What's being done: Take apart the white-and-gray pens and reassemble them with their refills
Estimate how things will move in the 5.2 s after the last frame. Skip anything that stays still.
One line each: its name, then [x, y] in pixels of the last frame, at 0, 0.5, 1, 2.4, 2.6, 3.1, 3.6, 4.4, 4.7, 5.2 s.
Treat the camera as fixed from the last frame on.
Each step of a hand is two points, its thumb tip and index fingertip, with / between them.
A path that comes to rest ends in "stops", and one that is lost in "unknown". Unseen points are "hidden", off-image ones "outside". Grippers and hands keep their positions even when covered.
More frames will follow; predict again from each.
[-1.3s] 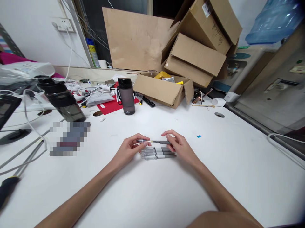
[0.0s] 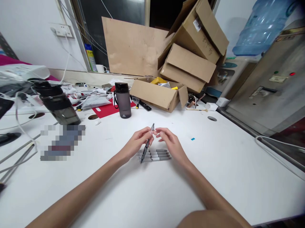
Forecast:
white-and-gray pen: [147, 144] [154, 130] [163, 133] [173, 132] [171, 134] [172, 133] [173, 133] [168, 131] [150, 143] [150, 143]
left hand: [154, 131]/[155, 139] [151, 136]/[156, 140] [142, 134]/[147, 130] [136, 140]/[139, 142] [136, 140]/[139, 142] [136, 140]/[139, 142] [136, 140]/[139, 142] [140, 140]/[144, 136] [149, 145]/[150, 139] [147, 143]/[147, 142]
right hand: [159, 133]/[155, 133] [161, 119]/[161, 123] [174, 116]/[172, 122] [184, 120]/[183, 124] [183, 121]/[182, 124] [184, 119]/[183, 123] [184, 120]/[183, 122] [168, 124]/[167, 120] [151, 145]/[150, 141] [152, 145]/[151, 143]

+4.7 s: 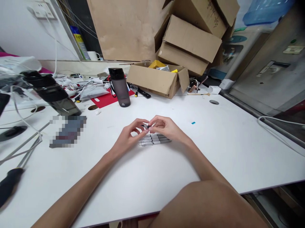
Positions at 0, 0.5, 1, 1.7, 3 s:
white-and-gray pen: [150, 127] [149, 127] [150, 120] [151, 133] [153, 129]
left hand: [148, 129]/[149, 123] [146, 128]/[146, 126] [139, 122]/[141, 122] [140, 134]/[141, 135] [139, 118]/[143, 112]
right hand: [150, 129]/[150, 126] [151, 129]/[150, 127] [160, 119]/[159, 119] [160, 131]/[159, 133] [166, 116]/[160, 115]

